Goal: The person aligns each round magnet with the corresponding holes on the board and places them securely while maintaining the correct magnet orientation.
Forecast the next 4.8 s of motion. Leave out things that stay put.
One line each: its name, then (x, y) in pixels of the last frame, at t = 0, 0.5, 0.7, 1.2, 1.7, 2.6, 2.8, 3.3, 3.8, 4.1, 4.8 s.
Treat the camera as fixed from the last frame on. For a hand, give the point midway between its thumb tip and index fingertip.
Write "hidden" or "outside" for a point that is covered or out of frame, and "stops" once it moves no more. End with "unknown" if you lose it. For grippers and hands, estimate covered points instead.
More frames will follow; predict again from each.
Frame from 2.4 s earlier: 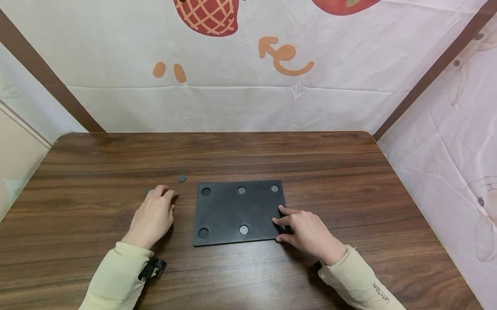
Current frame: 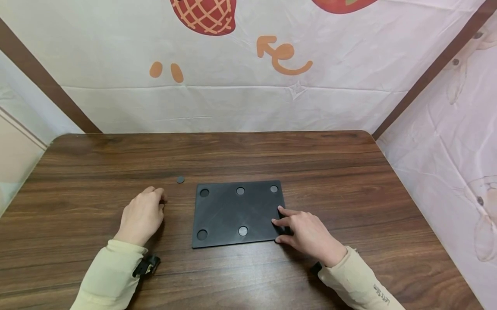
left hand: (154, 205) (172, 215) (178, 219) (191, 229) (195, 235) (194, 236) (195, 235) (186, 208) (175, 195) (173, 186) (171, 182)

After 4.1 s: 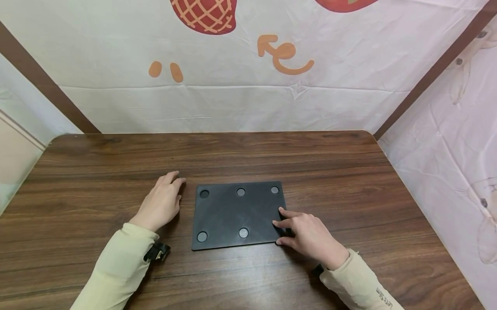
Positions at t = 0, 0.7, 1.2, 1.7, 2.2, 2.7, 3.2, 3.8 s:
left hand: (173, 187) (171, 183) (169, 184) (174, 185) (183, 185) (194, 185) (195, 191) (197, 193)

